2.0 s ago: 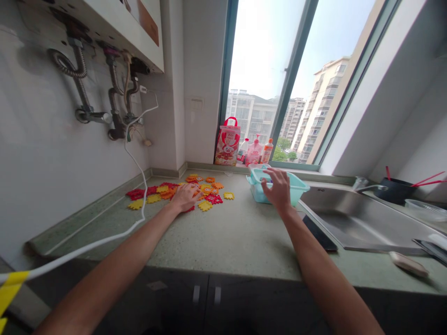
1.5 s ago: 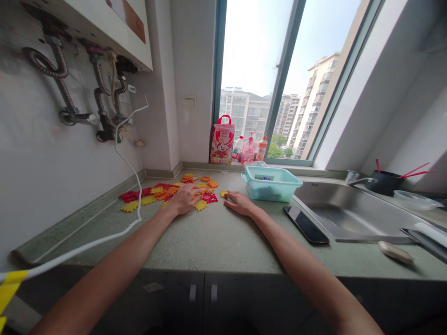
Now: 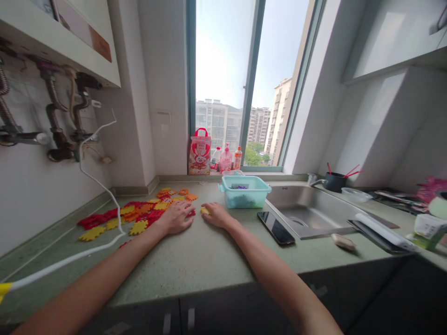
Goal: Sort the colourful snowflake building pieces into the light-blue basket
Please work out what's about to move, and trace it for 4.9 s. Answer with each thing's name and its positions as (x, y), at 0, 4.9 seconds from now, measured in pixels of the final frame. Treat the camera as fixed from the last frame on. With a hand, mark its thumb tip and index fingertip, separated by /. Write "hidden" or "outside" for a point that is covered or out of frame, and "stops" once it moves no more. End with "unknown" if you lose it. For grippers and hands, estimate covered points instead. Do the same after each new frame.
left hand: (194, 219)/(197, 212) (130, 208)/(126, 208)

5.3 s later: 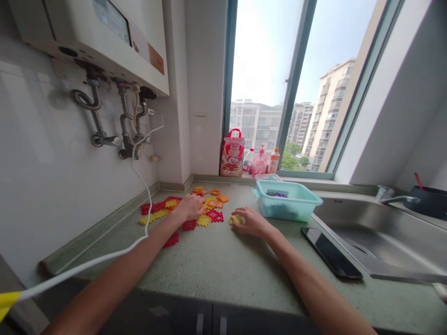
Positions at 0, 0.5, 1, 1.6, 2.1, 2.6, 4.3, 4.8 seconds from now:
yellow snowflake piece: (235, 220) (235, 216) (236, 217) (237, 217) (236, 217) (232, 214) (299, 190) hidden
yellow snowflake piece: (203, 221) (203, 221) (203, 221) (203, 221) (203, 221) (212, 229) (299, 190) hidden
yellow snowflake piece: (147, 220) (147, 220) (147, 220) (147, 220) (147, 220) (147, 220) (156, 216) hidden
yellow snowflake piece: (160, 214) (160, 214) (160, 214) (160, 214) (160, 214) (160, 214) (160, 214) (174, 213)
left hand: (205, 208)/(204, 206) (210, 213)/(211, 209) (176, 205)/(166, 204) (177, 207)/(177, 202) (199, 217)/(202, 208) (214, 239)/(217, 227) (163, 220)/(162, 215) (172, 214)/(173, 206)
right hand: (233, 225)/(231, 217) (237, 220)/(234, 217) (238, 221)/(233, 219) (238, 221)/(235, 218) (238, 221)/(235, 218) (233, 219)/(232, 216) (294, 192)/(302, 190) (285, 190)/(289, 185)

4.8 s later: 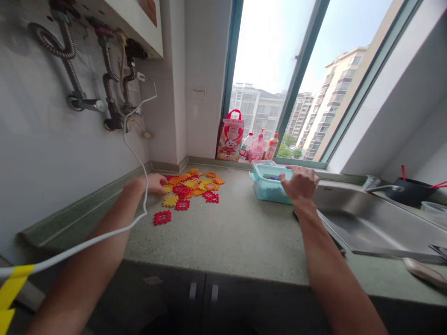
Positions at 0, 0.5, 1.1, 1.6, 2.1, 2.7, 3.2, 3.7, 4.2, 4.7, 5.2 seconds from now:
yellow snowflake piece: hidden hidden (172, 198) (188, 187) (216, 199) (245, 173) (291, 178) hidden hidden hidden hidden
yellow snowflake piece: (167, 188) (167, 190) (176, 198) (195, 185) (219, 197) (245, 172) (291, 178) hidden hidden hidden hidden
yellow snowflake piece: (170, 200) (170, 200) (172, 199) (187, 187) (214, 200) (244, 173) (290, 179) hidden hidden hidden hidden
left hand: (165, 194)/(166, 186) (164, 197)/(163, 192) (167, 206)/(173, 196) (190, 198)/(190, 191) unknown
right hand: (282, 173)/(286, 169) (229, 200)/(224, 196) (233, 197)/(228, 194) (225, 201)/(218, 189) (215, 208)/(209, 203) (244, 180)/(243, 173) (284, 177)/(293, 178) (263, 175)/(263, 174) (241, 186)/(237, 186) (234, 190)/(231, 191) (232, 193)/(228, 193)

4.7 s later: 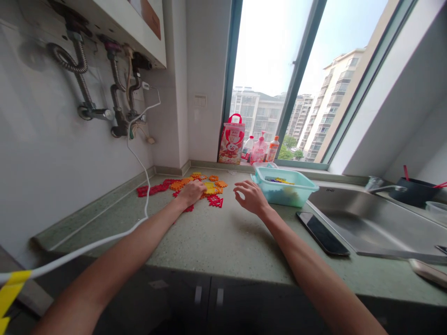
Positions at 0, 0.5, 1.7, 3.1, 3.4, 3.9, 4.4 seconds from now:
yellow snowflake piece: (210, 189) (212, 190) (223, 196) hidden hidden hidden hidden
yellow snowflake piece: hidden hidden hidden (210, 184) (216, 186) (226, 190) hidden
left hand: (202, 191)/(206, 193) (210, 195)/(211, 192) (223, 193)/(221, 196) (215, 200)/(208, 189) (229, 194)/(216, 180) (224, 193)/(226, 187) (216, 193)/(215, 191)
right hand: (237, 193)/(233, 193) (235, 195)/(231, 195) (221, 203)/(216, 186) (275, 175)/(276, 172) (240, 190)/(236, 186) (230, 204)/(225, 195) (234, 201)/(235, 191)

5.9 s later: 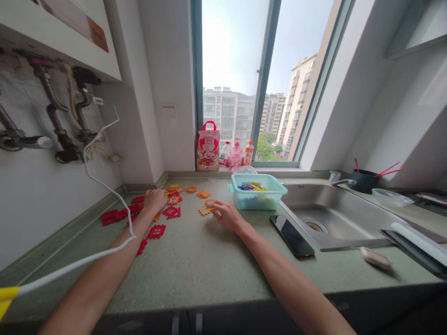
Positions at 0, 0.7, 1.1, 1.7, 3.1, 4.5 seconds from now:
yellow snowflake piece: (209, 205) (209, 208) (208, 212) (207, 212) (202, 221) (265, 187)
yellow snowflake piece: (174, 187) (174, 187) (174, 187) (180, 190) (202, 221) (265, 187)
left hand: (172, 195)/(170, 197) (208, 204)/(210, 213) (208, 207)/(210, 213) (183, 186)/(178, 188) (198, 235)/(205, 209) (191, 235)/(193, 218)
right hand: (214, 211)/(206, 208) (210, 209)/(207, 203) (208, 217)/(204, 205) (208, 220)/(206, 208) (206, 225)/(204, 215) (261, 183)/(262, 183)

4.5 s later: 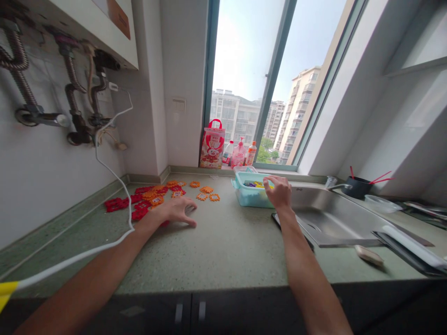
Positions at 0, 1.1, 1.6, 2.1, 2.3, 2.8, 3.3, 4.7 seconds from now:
orange snowflake piece: (214, 197) (214, 197) (214, 197) (214, 197) (214, 197) (214, 198) (213, 204) (264, 175)
red snowflake piece: hidden (162, 221) (174, 218) (174, 218) (184, 215) (185, 214) hidden hidden
left hand: (195, 225)/(197, 210) (156, 222)/(154, 210) (175, 198)/(170, 198) (172, 200)/(174, 199) (172, 203)/(174, 202) (184, 214)/(182, 205) (204, 212)/(206, 202) (211, 199)/(211, 195)
right hand: (266, 180)/(266, 180) (216, 209)/(209, 208) (174, 240)/(163, 227) (178, 245)/(169, 237) (197, 229)/(191, 221) (213, 210)/(212, 199) (215, 208)/(213, 204) (262, 181)/(262, 174)

